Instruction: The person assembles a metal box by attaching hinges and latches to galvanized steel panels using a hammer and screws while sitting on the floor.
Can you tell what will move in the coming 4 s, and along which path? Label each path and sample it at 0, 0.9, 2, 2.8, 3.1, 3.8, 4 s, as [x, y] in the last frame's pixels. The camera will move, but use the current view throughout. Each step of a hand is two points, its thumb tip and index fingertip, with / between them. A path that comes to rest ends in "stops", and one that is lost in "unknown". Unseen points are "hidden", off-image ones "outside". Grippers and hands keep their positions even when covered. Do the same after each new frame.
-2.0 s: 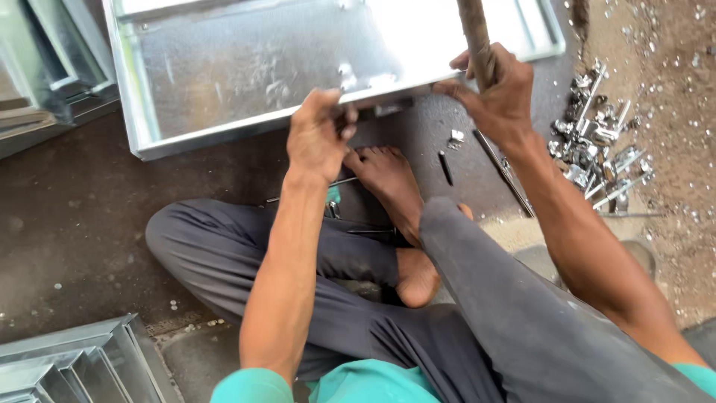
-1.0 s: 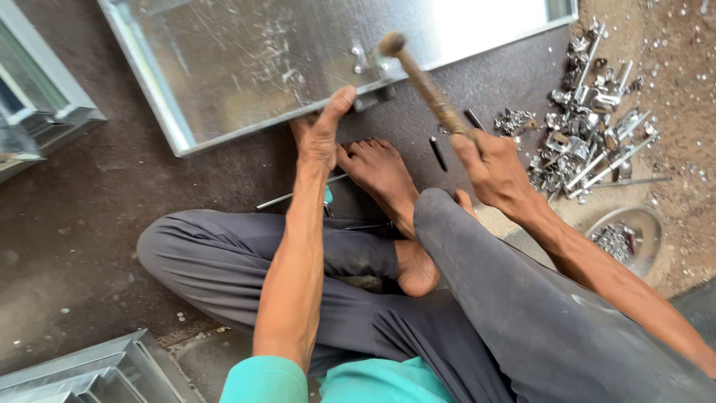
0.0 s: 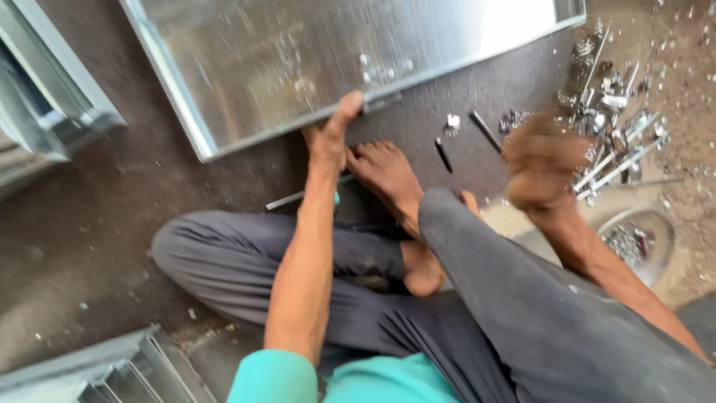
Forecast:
galvanized steel tray panel: [336, 43] [320, 23] stops
wooden-handled hammer: [537, 151] [582, 105] [552, 96] stops
small metal bracket: [452, 124] [466, 124] [454, 119] [469, 122] [459, 131] [454, 137] [456, 136]
left hand: [359, 100]/[331, 80] [446, 132]/[451, 122] [438, 136]/[434, 124] [443, 138]/[444, 131] [438, 141]/[439, 135] [431, 147]/[432, 141] [435, 147]/[437, 140]
right hand: [360, 170]/[348, 155] [520, 134]/[525, 127] [516, 110]/[515, 108] [469, 132]/[464, 125] [453, 140]/[450, 129] [447, 147]/[449, 141] [449, 144]/[448, 131]

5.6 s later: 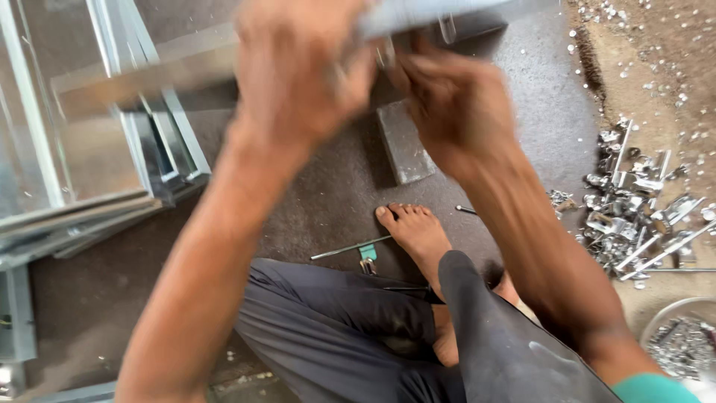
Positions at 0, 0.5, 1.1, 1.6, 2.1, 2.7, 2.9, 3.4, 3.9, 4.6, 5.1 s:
galvanized steel tray panel: [302, 39] [383, 69] [365, 109] [355, 119] [375, 128] [388, 131] [388, 135] [394, 120] [396, 102] [360, 63] [400, 88]
wooden-handled hammer: hidden hidden hidden [507, 197] [542, 224] [442, 180] [468, 176] [498, 166] [527, 227] [489, 167] [500, 177]
left hand: [370, 67]/[374, 28] [374, 159]/[381, 147] [393, 193]/[398, 184] [399, 193]/[380, 174] [403, 198]/[395, 183] [403, 192]/[407, 181] [402, 194]/[402, 180] [400, 191]/[395, 176] [403, 186]/[406, 180] [357, 78]/[364, 85] [380, 147]/[383, 154]
right hand: [426, 54]/[413, 36] [434, 132]/[429, 135] [458, 160]/[477, 153] [515, 228]/[534, 211] [556, 251]/[563, 238] [476, 219]/[485, 236] [475, 222]/[483, 225] [438, 212]/[441, 200] [535, 257]/[545, 254] [376, 165]/[389, 143] [429, 149]/[430, 137]

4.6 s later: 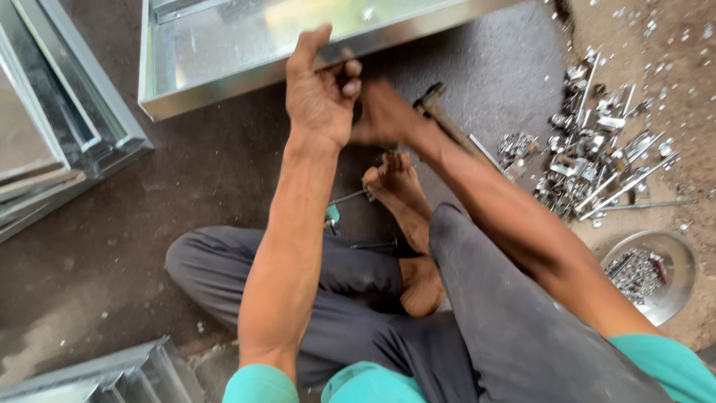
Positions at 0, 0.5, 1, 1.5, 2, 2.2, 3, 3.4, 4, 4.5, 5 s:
galvanized steel tray panel: [324, 22] [368, 53] [372, 72] [361, 69] [358, 76] [366, 78] [360, 16] [355, 5] [321, 6] [397, 31] [410, 31]
wooden-handled hammer: [459, 134] [470, 145] [480, 155] [490, 165] [427, 128] [491, 101] [494, 151] [459, 144] [472, 161] stops
latch rod with hasp: [341, 199] [341, 199] [341, 199] [341, 199] [341, 199] [341, 199] [341, 199] [341, 199] [341, 199] [330, 208] [327, 204]
left hand: [321, 33]/[330, 44] [351, 115]/[354, 122] [238, 116]/[214, 117] [270, 135]/[249, 145] [267, 139]/[245, 143] [275, 142]/[249, 148] [274, 139]/[247, 147] [262, 164]/[298, 107] outside [367, 207]/[367, 191] [361, 196]/[364, 183]
right hand: [348, 136]/[360, 114] [399, 115]/[400, 102] [431, 129]/[433, 108] [508, 194]/[510, 189] [445, 172]/[441, 173] [368, 169]/[367, 157] [497, 190]/[499, 198] [482, 166]/[495, 152] [408, 194]/[395, 153] [438, 81]/[431, 95] [438, 65]/[435, 77]

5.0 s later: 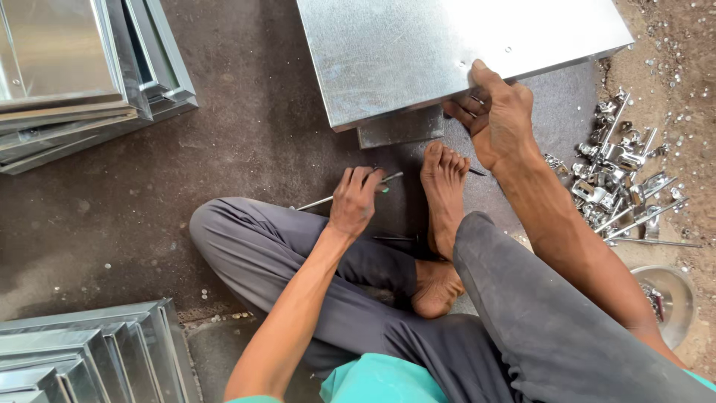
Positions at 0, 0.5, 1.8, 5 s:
galvanized steel tray panel: [453, 34] [397, 56] stops
latch rod with hasp: [347, 193] [339, 128] [351, 22] [328, 39]
left hand: [382, 188]/[386, 175] [396, 111]/[398, 96] [397, 12]/[398, 6] [363, 32]/[364, 16]
right hand: [477, 67]/[471, 79] [481, 179]/[472, 189] [568, 155]/[570, 150] outside/[378, 6]

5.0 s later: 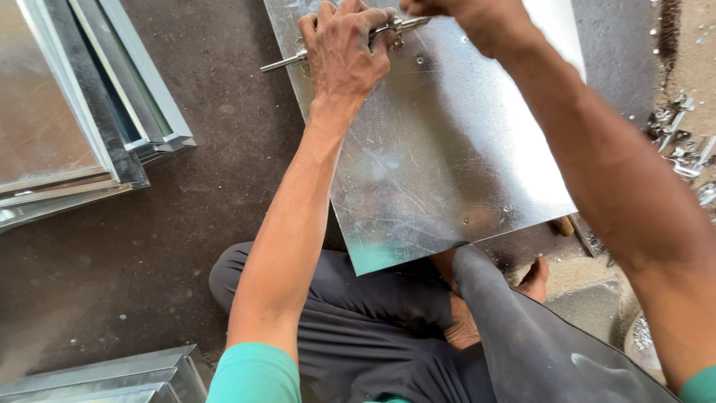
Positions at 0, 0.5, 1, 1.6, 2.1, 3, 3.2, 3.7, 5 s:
galvanized steel tray panel: [431, 90] [431, 90] [431, 90] [431, 90] [440, 84] [677, 74] [642, 96] [462, 94] [422, 2]
latch rod with hasp: [345, 44] [343, 42] [346, 37] [343, 37] [351, 29] hidden hidden [501, 195] [448, 97]
left hand: [388, 33]/[390, 14] [394, 28]/[392, 21] [392, 29]/[391, 21] [387, 24]/[391, 10] [368, 32]/[350, 6] [684, 208]/outside [703, 270]/outside [443, 251]/[481, 245] [369, 33]/[395, 12]
right hand: outside/[410, 5] [425, 21]/[420, 21] [411, 25]/[410, 27] [412, 26]/[421, 27] [414, 22]/[420, 15] [714, 80]/[711, 53] [645, 137]/[620, 118] [518, 127]/[477, 123] [407, 111]/[426, 68]

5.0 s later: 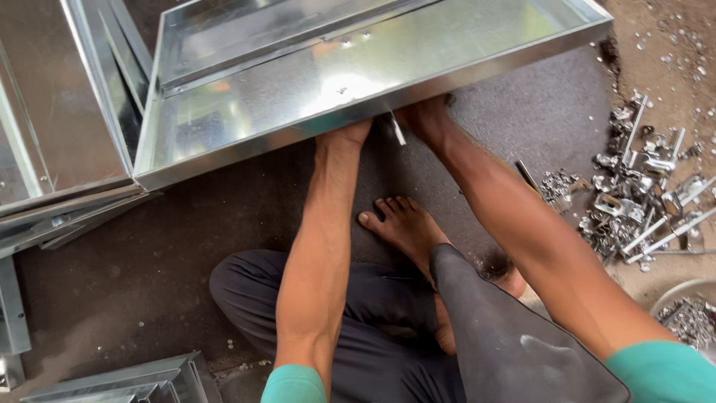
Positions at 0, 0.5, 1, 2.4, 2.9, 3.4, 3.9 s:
galvanized steel tray panel: [352, 62] [359, 103] [325, 112] [339, 105] [336, 99] [333, 88] [361, 88]
wooden-handled hammer: hidden [496, 180] [513, 186] [420, 129] [411, 148] [473, 121] [525, 75]
latch rod with hasp: [398, 132] [405, 220] [406, 221] [411, 211] [411, 210] [407, 209] [435, 198]
left hand: [326, 92]/[343, 73] [340, 155]/[357, 146] [336, 161]/[352, 152] [332, 153]/[345, 146] [336, 152]/[348, 146] [333, 146]/[344, 142] [361, 152]/[371, 148]
right hand: [363, 148]/[373, 111] [486, 184]/[504, 163] [509, 195]/[524, 192] [451, 178]/[465, 201] [457, 190]/[462, 204] [496, 187]/[496, 197] [487, 151]/[511, 143]

